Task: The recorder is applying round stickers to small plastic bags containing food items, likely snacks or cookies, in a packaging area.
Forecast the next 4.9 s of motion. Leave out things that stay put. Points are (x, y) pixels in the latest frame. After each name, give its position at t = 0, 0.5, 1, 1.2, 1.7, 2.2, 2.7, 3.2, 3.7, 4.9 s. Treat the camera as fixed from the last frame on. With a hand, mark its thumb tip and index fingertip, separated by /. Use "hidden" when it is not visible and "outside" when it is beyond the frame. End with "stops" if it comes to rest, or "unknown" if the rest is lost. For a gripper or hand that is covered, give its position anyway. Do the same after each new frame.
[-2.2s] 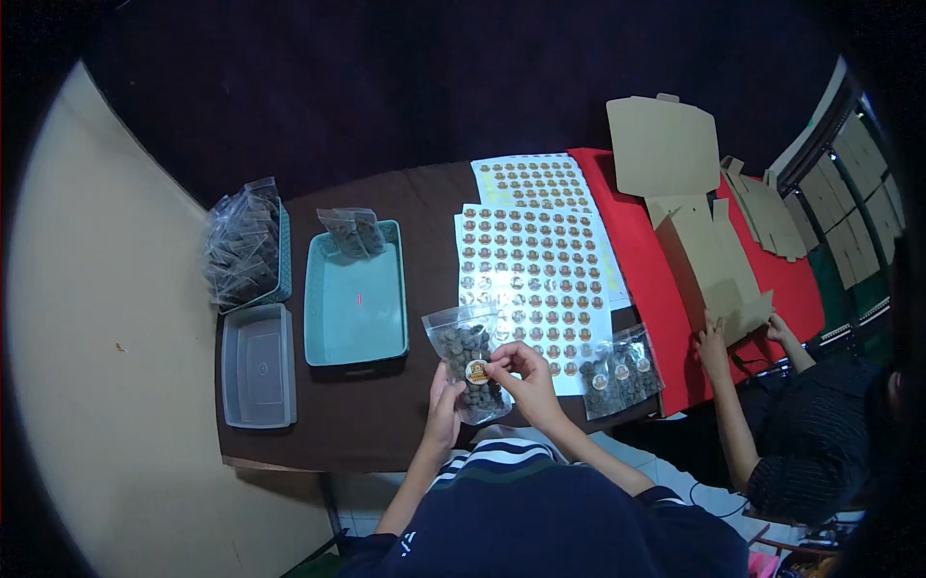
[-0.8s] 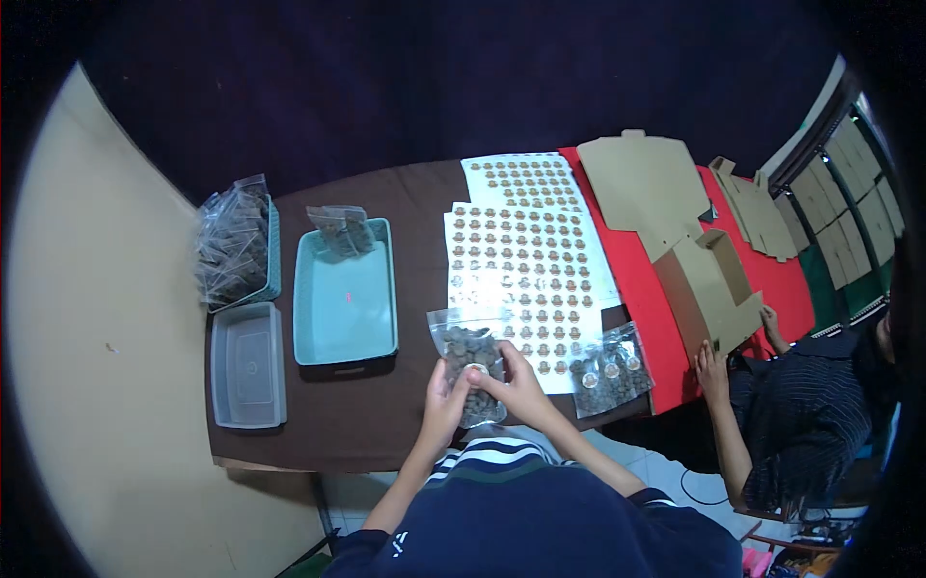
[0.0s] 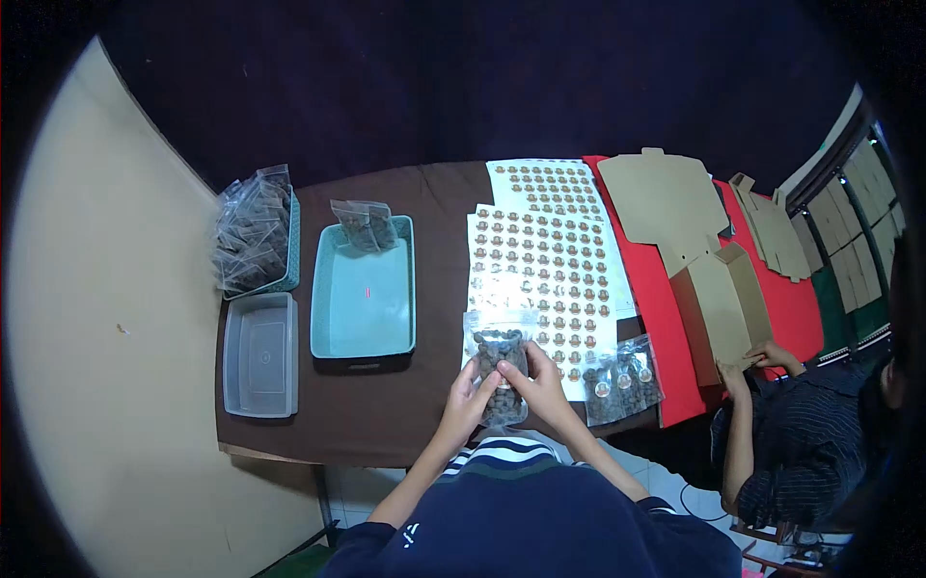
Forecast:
clear zip bag of dark snacks: (501, 368) (493, 368) (487, 367) (494, 361) (494, 361) (483, 372) (483, 378) (430, 375) (439, 382) (461, 371)
round orange logo sticker: (501, 377) (496, 375) (489, 376) (498, 368) (491, 375) hidden hidden hidden (431, 390) hidden
left hand: (496, 376)/(495, 356) (489, 373)/(490, 356) (478, 365)/(485, 354) (483, 366)/(486, 350) (477, 369)/(468, 342) (459, 364)/(461, 358) (458, 356)/(457, 358) (405, 339)/(404, 342) (413, 335)/(406, 331) (419, 336)/(422, 340)
right hand: (502, 367)/(503, 355) (503, 368)/(505, 363) (493, 380)/(494, 355) (499, 372)/(497, 349) (492, 374)/(494, 355) (496, 374)/(508, 346) (472, 370)/(480, 363) (438, 362)/(446, 355) (463, 370)/(473, 366) (469, 382)/(479, 381)

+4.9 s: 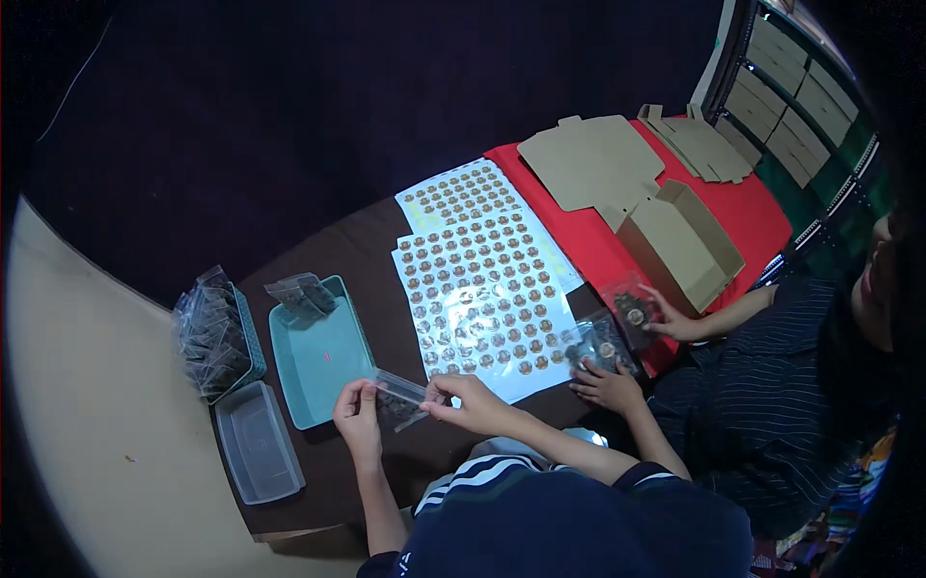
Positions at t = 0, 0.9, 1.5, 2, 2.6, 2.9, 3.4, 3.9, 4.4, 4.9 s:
clear zip bag of dark snacks: (402, 403) (502, 350) (566, 353) (570, 361) (570, 361) (570, 361) (570, 361) (570, 361) (555, 345) (553, 349)
clear zip bag of dark snacks: (294, 299) (294, 299) (294, 299) (294, 299) (294, 299) (289, 298) (282, 329) (274, 365) (379, 382) (393, 382)
large white sheet of round stickers: (482, 303) (482, 303) (482, 303) (482, 303) (482, 303) (482, 303) (482, 303) (482, 303) (459, 307) (468, 314)
round orange logo sticker: hidden (509, 356) (546, 360) (573, 362) (573, 362) (573, 362) (573, 362) (573, 362) (559, 341) (554, 351)
left hand: (367, 383)/(373, 385) (368, 401)/(368, 386) (391, 406)/(390, 396) (362, 327)/(342, 314) (318, 314)/(284, 296) (319, 304)/(296, 278) (296, 321)/(278, 318) (257, 400)/(251, 399) (336, 414)/(330, 409) (351, 416)/(343, 409)
right hand: (425, 410)/(436, 405) (510, 383)/(526, 356) (561, 385)/(578, 347) (516, 409)/(521, 368) (514, 407)/(519, 369) (532, 377)/(534, 361) (531, 364)/(534, 358) (518, 382)/(526, 366) (500, 372)/(503, 354) (556, 357)/(559, 347)

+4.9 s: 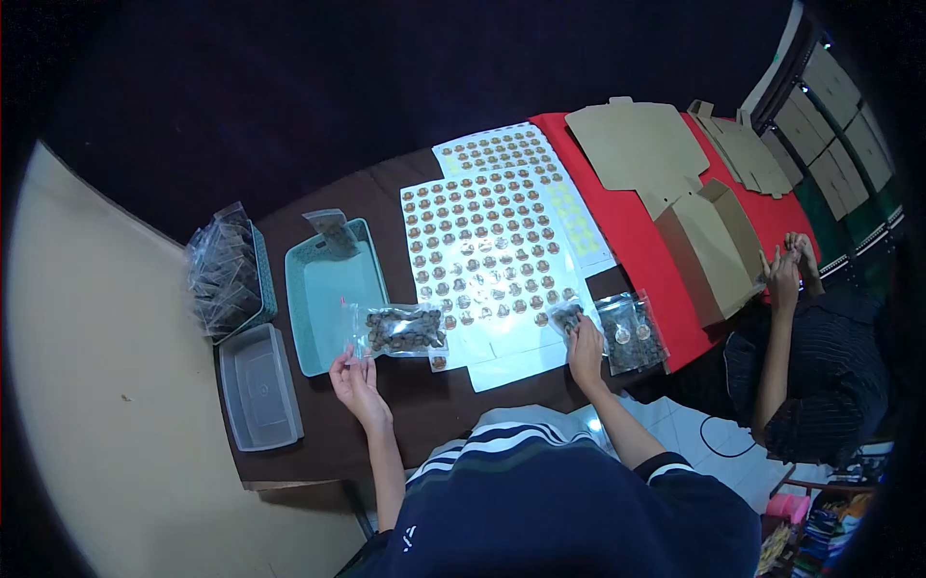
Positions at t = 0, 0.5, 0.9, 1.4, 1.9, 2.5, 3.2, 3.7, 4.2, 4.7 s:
clear zip bag of dark snacks: (573, 324) (585, 321) (558, 342) (560, 343) (591, 349) (620, 359) stops
clear zip bag of dark snacks: (399, 331) (442, 329) (441, 341) (442, 347) (444, 353) (485, 357) (481, 346) (482, 350) (478, 350) (474, 353)
round orange logo sticker: (574, 326) (568, 336) (562, 346) hidden hidden (623, 357) stops
round orange logo sticker: hidden hidden hidden hidden hidden (561, 329) (527, 316) (490, 360) (487, 358) (483, 358)
left hand: (351, 362)/(345, 355) (390, 347)/(384, 338) (391, 356)/(386, 347) unknown
right hand: (574, 335)/(579, 324) (598, 323)/(603, 318) (569, 342)/(572, 340) (558, 339)/(565, 323) (571, 355)/(565, 340) (540, 344)/(556, 310) (539, 326)/(543, 315) (504, 355)/(507, 338) (498, 353)/(506, 338) (494, 352)/(504, 337)

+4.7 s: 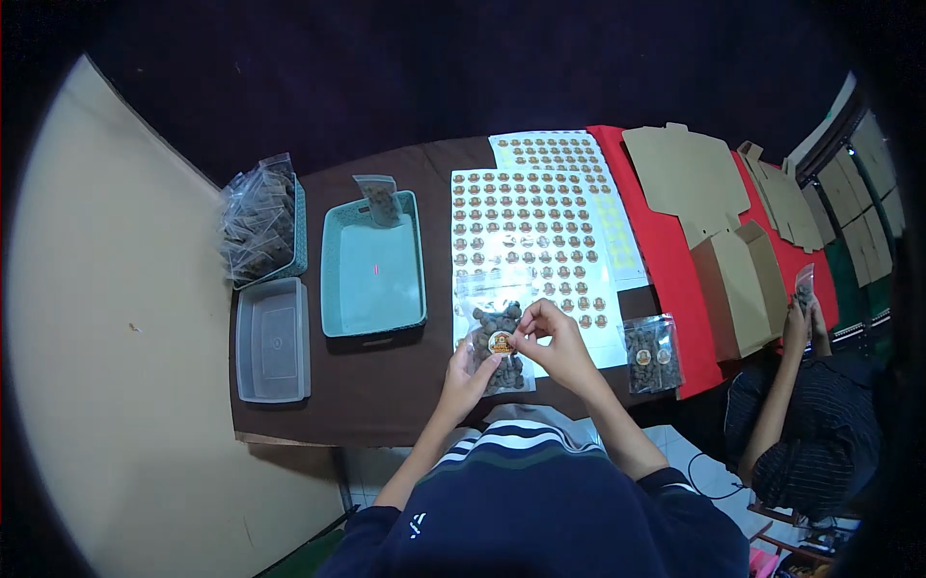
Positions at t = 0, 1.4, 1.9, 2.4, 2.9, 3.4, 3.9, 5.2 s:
round orange logo sticker: (501, 344) (496, 342) (500, 342) (502, 340) (498, 340) (500, 339) (497, 352) (481, 358)
left hand: (499, 357)/(490, 330) (488, 340)/(492, 328) (488, 334)/(491, 319) (488, 335)/(495, 327) (487, 337)/(493, 326) (488, 337)/(490, 325) (454, 313)/(459, 312) (454, 317)/(448, 309)
right hand: (512, 340)/(525, 328) (498, 346)/(504, 326) (502, 333)/(512, 328) (509, 325)/(514, 328) (507, 331)/(513, 329) (507, 342)/(507, 331) (514, 345)/(509, 336) (514, 329)/(518, 330)

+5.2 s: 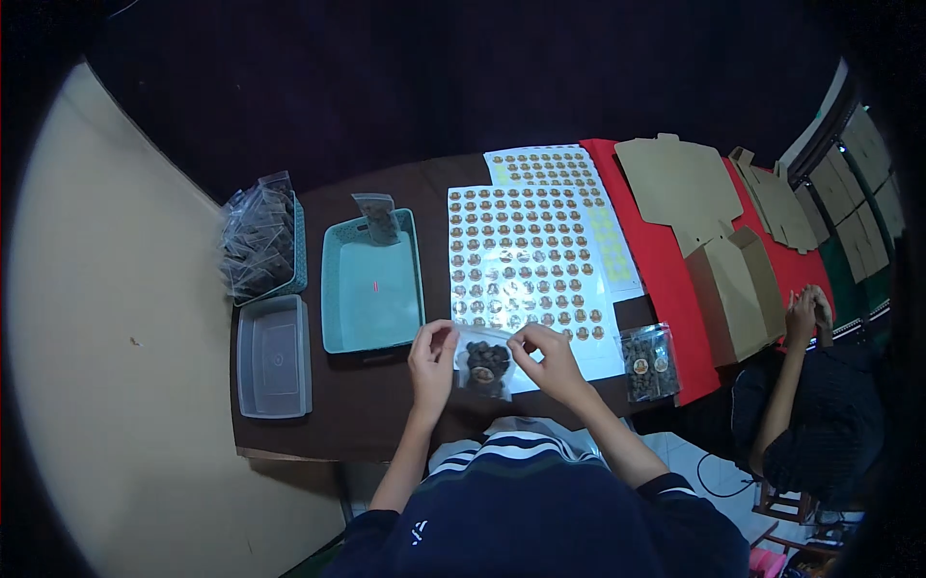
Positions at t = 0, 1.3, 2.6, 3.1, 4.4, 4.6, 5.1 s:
clear zip bag of dark snacks: (485, 363) (479, 363) (580, 336) (610, 367) (643, 352) stops
clear zip bag of dark snacks: (378, 218) (378, 218) (378, 218) (378, 218) (368, 206) (377, 225) (508, 304)
round orange logo sticker: (482, 374) hidden (577, 335) (612, 365) (645, 360) stops
left hand: (455, 335)/(449, 327) (464, 340)/(463, 341) (407, 339)/(417, 326) (428, 345)/(435, 336) (390, 217)/(394, 204) (393, 227)/(396, 220) (522, 338)/(531, 320)
right hand: (514, 346)/(517, 346) (485, 357)/(491, 350) (597, 352)/(593, 351) (632, 387)/(638, 395) (583, 378)/(593, 365) (574, 371)/(580, 361) (517, 345)/(535, 320)

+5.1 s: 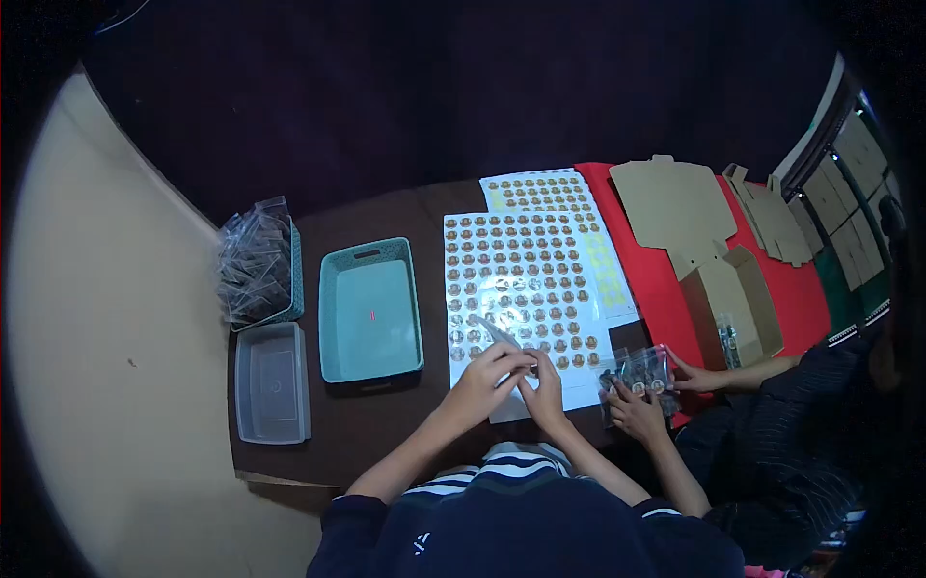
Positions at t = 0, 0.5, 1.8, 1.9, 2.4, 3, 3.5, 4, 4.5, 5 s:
clear zip bag of dark snacks: (506, 347) (499, 369) (482, 379) stops
round orange logo sticker: (563, 361) (563, 361) (563, 361) (561, 362) (559, 365) (500, 382) (491, 390) stops
left hand: (519, 372)/(527, 355) (499, 382)/(497, 371) unknown
right hand: (513, 376)/(531, 351) (517, 389)/(507, 389) (560, 369)/(567, 357) (560, 371)/(567, 358) (563, 370)/(566, 363) (518, 378)/(525, 361) (506, 385)/(515, 372) (504, 386)/(513, 373) (504, 383)/(512, 372) (509, 378)/(521, 367)

